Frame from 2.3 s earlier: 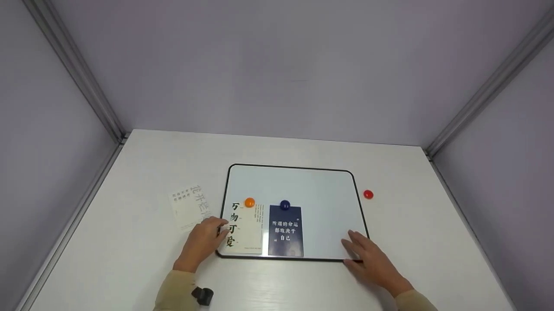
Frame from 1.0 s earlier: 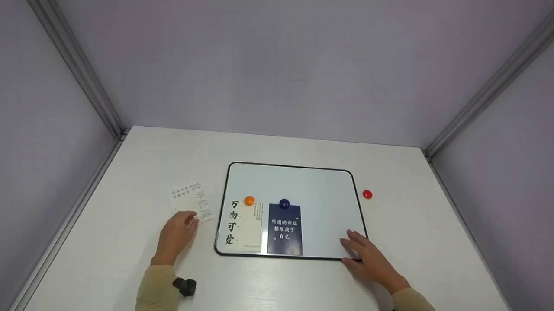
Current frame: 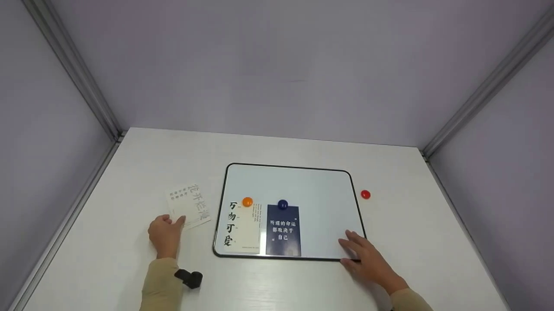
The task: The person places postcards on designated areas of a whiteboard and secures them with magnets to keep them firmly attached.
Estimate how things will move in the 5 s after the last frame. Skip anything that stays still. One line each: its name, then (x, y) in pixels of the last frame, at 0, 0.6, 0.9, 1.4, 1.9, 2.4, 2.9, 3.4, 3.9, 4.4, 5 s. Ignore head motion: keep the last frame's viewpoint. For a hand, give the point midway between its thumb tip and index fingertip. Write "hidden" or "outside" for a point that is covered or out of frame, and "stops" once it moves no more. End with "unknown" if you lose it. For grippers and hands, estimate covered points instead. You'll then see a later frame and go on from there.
white postcard with grey Chinese lettering: (188, 206) (188, 205) (187, 206) (184, 205) (185, 205) (185, 203) (187, 202) (192, 199) (199, 198) (207, 197) (219, 200)
left hand: (179, 216) (180, 216) (182, 216) (176, 214) (175, 212) (176, 211) (178, 210) (183, 208) (191, 207) (198, 206) (210, 207)

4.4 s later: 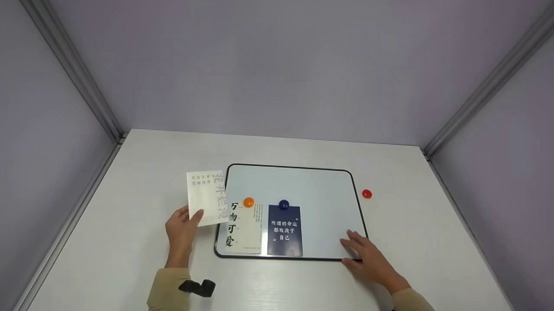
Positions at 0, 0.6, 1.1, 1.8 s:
white postcard with grey Chinese lettering: (209, 198) (220, 200) (230, 201) (244, 206)
left hand: (199, 207) (211, 208) (219, 209) (234, 213)

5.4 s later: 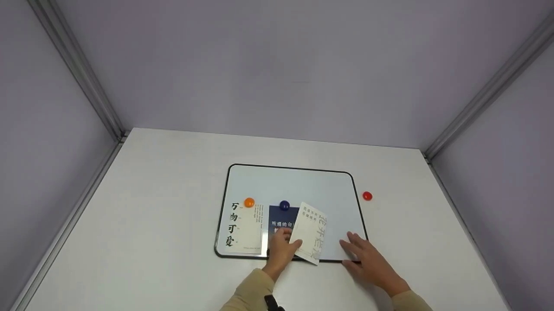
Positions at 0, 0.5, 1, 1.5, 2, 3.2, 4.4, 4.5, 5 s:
white postcard with grey Chinese lettering: (308, 232) (310, 232) (309, 230) (313, 229) (318, 231) (322, 233) stops
left hand: (298, 235) (297, 238) (298, 232) (304, 232) (308, 234) (313, 234) (320, 257) (320, 258) (318, 262)

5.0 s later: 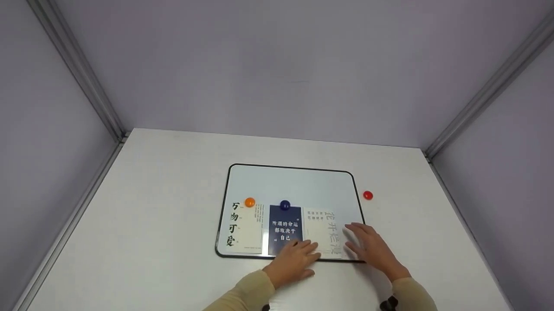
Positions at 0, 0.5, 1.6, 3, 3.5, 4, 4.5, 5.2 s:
right hand: (345, 233) (348, 228) (360, 209) (367, 195) stops

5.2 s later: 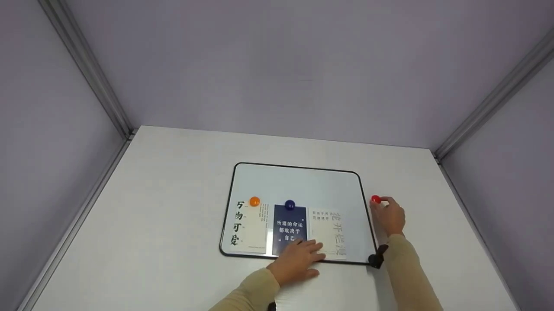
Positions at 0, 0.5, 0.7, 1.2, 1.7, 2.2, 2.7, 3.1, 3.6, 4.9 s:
red round magnet: (376, 200) (372, 198) (370, 197) (362, 195) (355, 195) (346, 199) (340, 201) (337, 201) (334, 202) (326, 205)
right hand: (375, 199) (371, 197) (370, 197) (361, 195) (355, 194) (345, 199) (340, 201) (338, 201) (335, 202) (327, 205)

